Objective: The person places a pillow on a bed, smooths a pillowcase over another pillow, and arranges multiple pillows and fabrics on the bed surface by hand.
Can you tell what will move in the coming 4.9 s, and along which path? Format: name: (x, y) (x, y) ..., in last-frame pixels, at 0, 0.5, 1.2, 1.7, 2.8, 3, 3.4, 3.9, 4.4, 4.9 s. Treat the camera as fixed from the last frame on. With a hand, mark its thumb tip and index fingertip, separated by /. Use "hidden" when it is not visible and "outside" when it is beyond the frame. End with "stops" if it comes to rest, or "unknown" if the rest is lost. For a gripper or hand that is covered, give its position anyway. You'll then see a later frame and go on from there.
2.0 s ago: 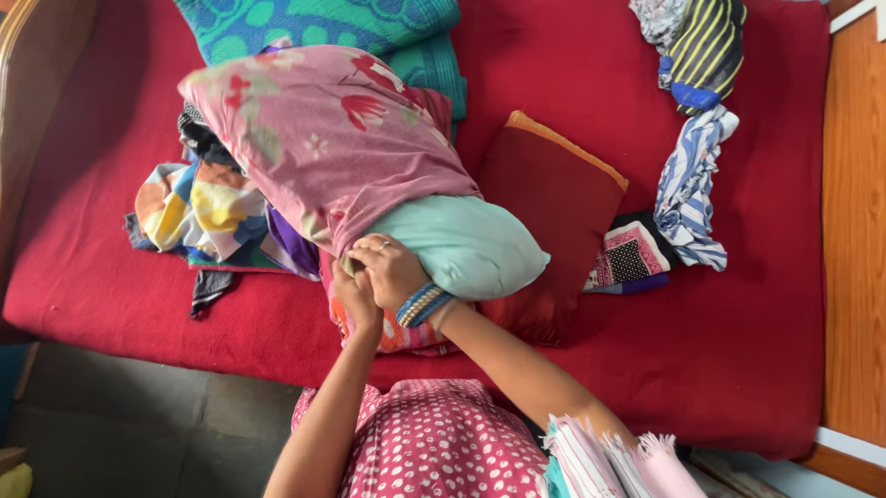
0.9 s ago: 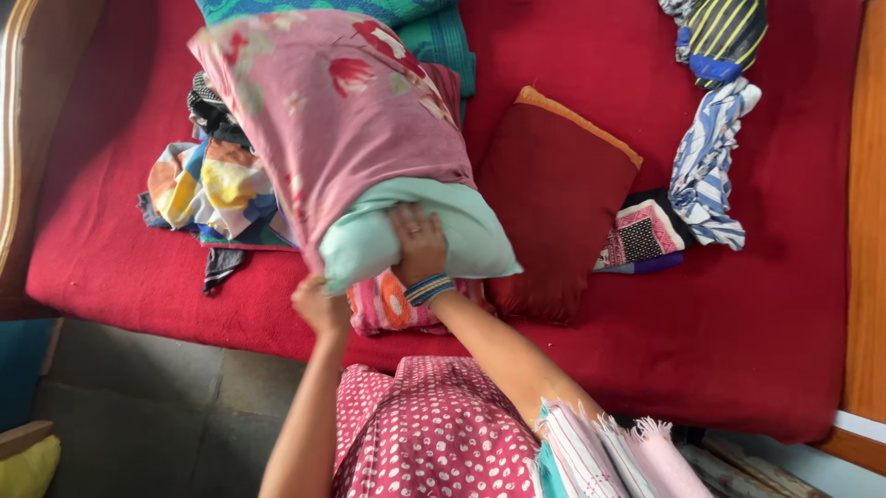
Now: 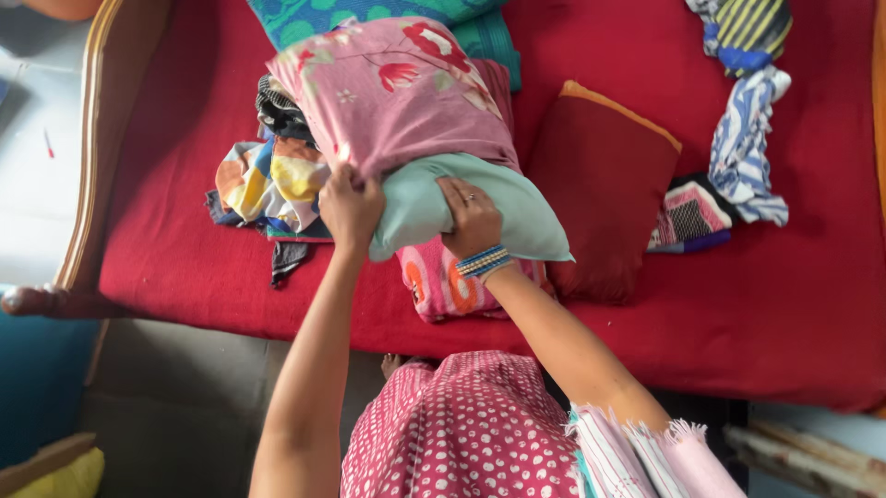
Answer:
pink floral pillowcase: (395, 100) (376, 152) (396, 167) (397, 166) (390, 156) (396, 153) (386, 116) (413, 143) (443, 151) (404, 171)
mint green pillow: (464, 208) (463, 261) (442, 295) (457, 292) (450, 273) (472, 240) (449, 155) (434, 219) (485, 274) (466, 289)
left hand: (366, 171)/(353, 177) (338, 286)/(329, 293) (346, 321)/(334, 314) (342, 322)/(338, 316) (469, 282)/(456, 237) (479, 255)/(455, 210) (443, 168)/(420, 130) (484, 147)/(474, 129) (447, 288)/(442, 273) (397, 305)/(397, 302)
right hand: (445, 218)/(440, 178) (370, 305)/(372, 252) (531, 242)/(546, 249) (520, 227)/(521, 220) (510, 211)/(513, 211) (537, 189)/(538, 177) (535, 159)/(533, 152) (595, 211)/(593, 208) (619, 247)/(594, 257) (443, 307)/(450, 299)

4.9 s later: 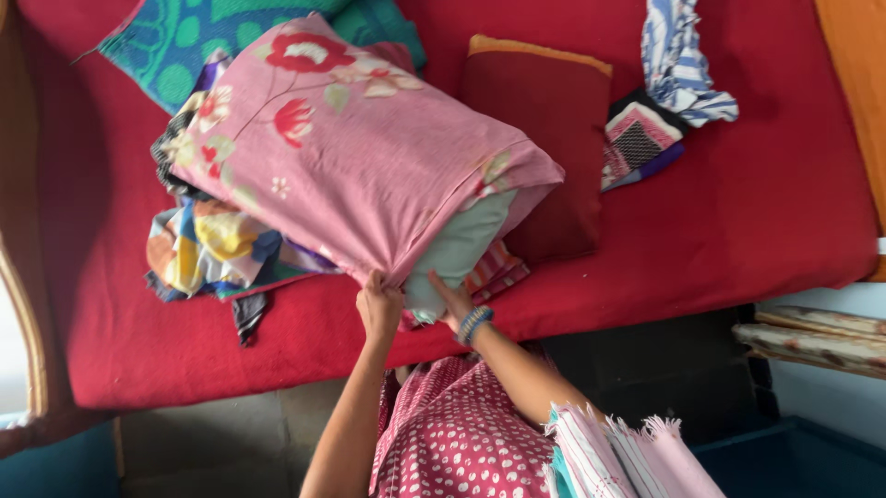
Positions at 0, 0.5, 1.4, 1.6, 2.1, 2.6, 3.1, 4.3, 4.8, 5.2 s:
pink floral pillowcase: (353, 149) (336, 177) (345, 198) (349, 192) (351, 186) (351, 190) (357, 185) (383, 169) (354, 95) (401, 102)
mint green pillow: (454, 252) (427, 265) (425, 288) (417, 314) (434, 303) hidden hidden hidden hidden hidden
left hand: (386, 284)/(386, 281) (322, 341)/(316, 344) (325, 399)/(315, 391) (343, 383)/(324, 384) (405, 313)/(409, 289) (440, 335)/(443, 332) (423, 332)/(435, 322) (473, 310)/(466, 272) (413, 209)/(409, 207) (396, 237)/(399, 232)
right hand: (431, 273)/(437, 264) (369, 284)/(373, 290) (350, 308)/(366, 288) (397, 321)/(417, 297) (436, 318)/(445, 295) (397, 290)/(398, 284) (508, 269)/(488, 276) (487, 185)/(518, 166) (433, 85)/(465, 88) (477, 189)/(496, 161)

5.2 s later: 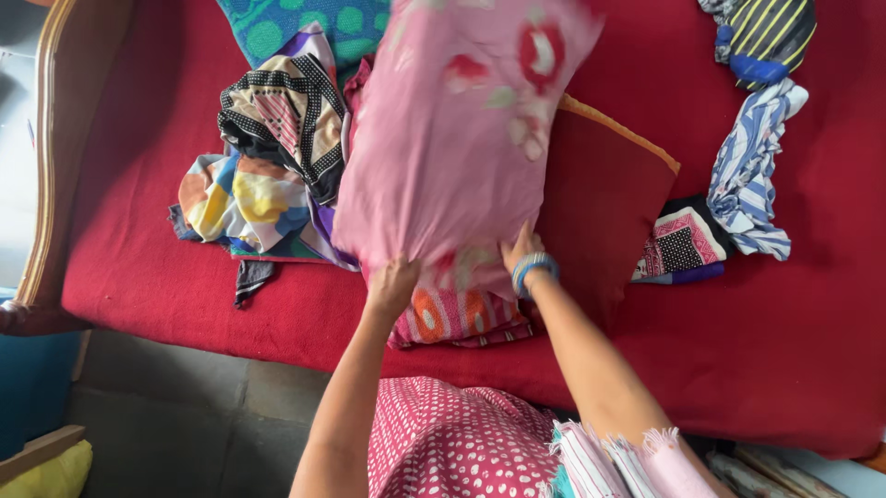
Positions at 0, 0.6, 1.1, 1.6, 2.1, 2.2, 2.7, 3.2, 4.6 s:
pink floral pillowcase: (450, 138) (452, 139) (428, 131) (420, 131) (415, 124) (390, 118) (376, 124) (387, 123) (398, 127)
left hand: (404, 272)/(410, 267) (376, 255)/(368, 234) (365, 235)/(384, 209) (299, 232)/(299, 202) (323, 235)/(317, 235) (282, 240)/(276, 249) (325, 256)/(322, 259) (413, 247)/(413, 238) (250, 184)/(251, 187)
right hand: (502, 244)/(530, 220) (450, 265)/(451, 229) (421, 276)/(423, 275) (389, 282)/(398, 267) (351, 213)/(380, 185) (326, 193)/(341, 161) (393, 249)/(401, 238) (403, 280)/(405, 280) (340, 255)/(345, 257)

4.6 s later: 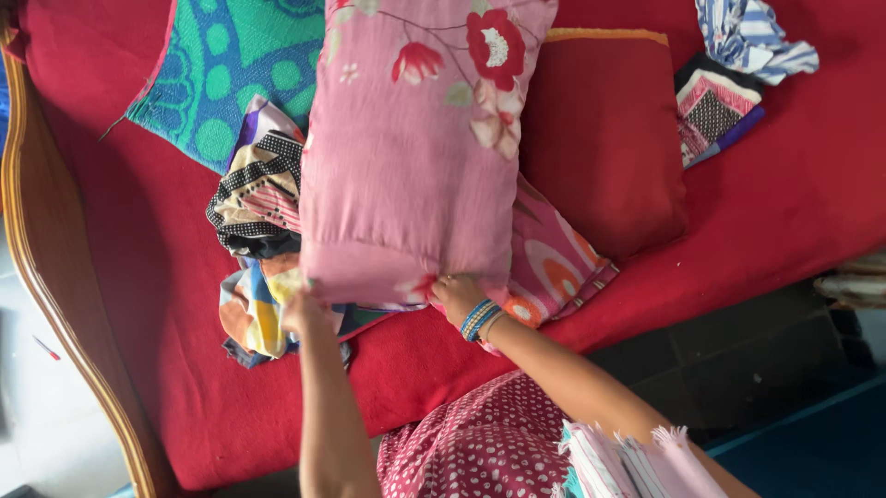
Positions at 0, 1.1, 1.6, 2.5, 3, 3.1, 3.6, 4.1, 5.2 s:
pink floral pillowcase: (415, 149) (409, 143) (404, 152) (407, 128) (480, 62) (496, 95) (485, 147) (481, 150) (489, 153)
mint green pillow: hidden hidden hidden hidden (495, 238) (473, 243) (400, 261) (431, 259) hidden
left hand: (304, 283)/(305, 285) (354, 260)/(359, 271) (354, 266)/(308, 281) (386, 275)/(380, 225) (473, 184)/(448, 160) (482, 198)/(463, 182) (441, 256)/(440, 255) (437, 274)/(441, 270) (384, 259)/(379, 259)
right hand: (433, 294)/(437, 294) (422, 290)/(407, 280) (445, 309)/(435, 287) (448, 238)/(457, 242) (440, 87)/(474, 31) (370, 115)/(378, 66) (449, 280)/(462, 226) (488, 247)/(487, 233) (452, 294)/(451, 287)

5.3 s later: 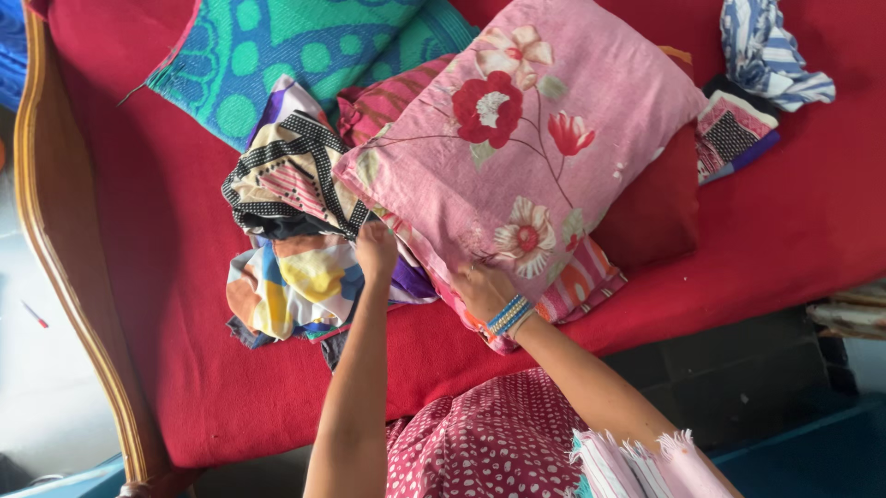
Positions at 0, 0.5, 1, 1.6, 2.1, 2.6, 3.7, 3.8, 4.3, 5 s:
pink floral pillowcase: (515, 145) (498, 146) (517, 145) (496, 151) (488, 156) (497, 158) (516, 150) (518, 147) (528, 143) (497, 159)
mint green pillow: hidden (390, 224) hidden hidden (359, 216) (355, 214) hidden hidden (430, 202) hidden
left hand: (391, 231)/(384, 227) (388, 229)/(393, 224) (444, 206)/(419, 190) (466, 281)/(473, 271) (488, 259)/(495, 250) (452, 261)/(457, 263) (357, 173)/(357, 168) (357, 175)/(362, 158) (376, 161)/(382, 145) (306, 277)/(317, 286)
right hand: (460, 293)/(459, 287) (415, 218)/(414, 209) (387, 229)/(386, 217) (454, 315)/(474, 275) (481, 305)/(482, 301) (488, 314)/(495, 314) (409, 280)/(411, 264) (398, 275)/(395, 256) (498, 242)/(480, 221) (406, 218)/(400, 195)

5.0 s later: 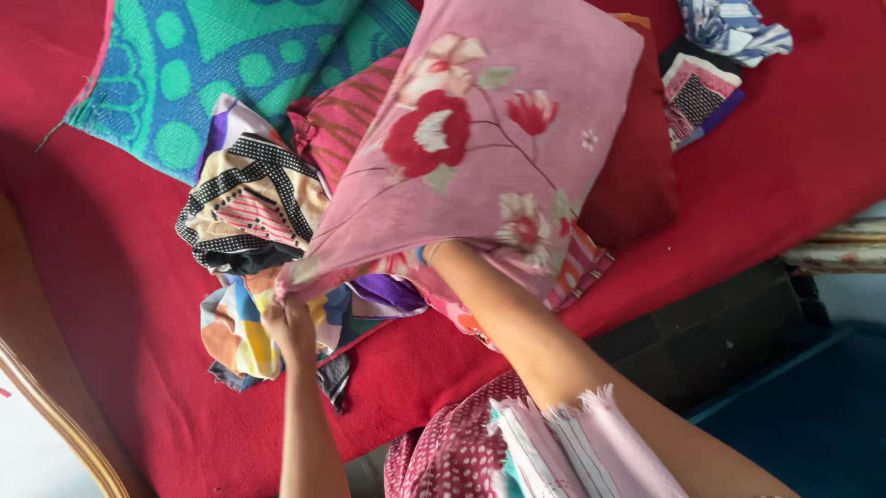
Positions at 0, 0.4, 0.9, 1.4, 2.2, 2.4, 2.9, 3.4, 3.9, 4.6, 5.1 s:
pink floral pillowcase: (482, 145) (485, 163) (489, 172) (477, 179) (482, 174) (493, 168) (498, 152) (499, 131) (491, 127) (474, 131) (370, 227)
left hand: (289, 289)/(303, 297) (328, 273)/(338, 275) (404, 277)/(402, 291) (389, 293)/(386, 301) (396, 281)/(348, 306) (444, 255)/(389, 289) (466, 242)/(432, 251) (478, 233)/(443, 246) (475, 220)/(440, 239) (432, 258)/(405, 267) (337, 364)/(312, 369)
right hand: (391, 217)/(381, 192) (423, 321)/(408, 305) (491, 308)/(487, 300) (471, 316)/(467, 310) (517, 261)/(555, 257) (520, 254)/(512, 260) (548, 177)/(617, 150) (572, 90)/(622, 103) (571, 78)/(561, 96) (554, 51)/(532, 57) (446, 134)/(431, 132)

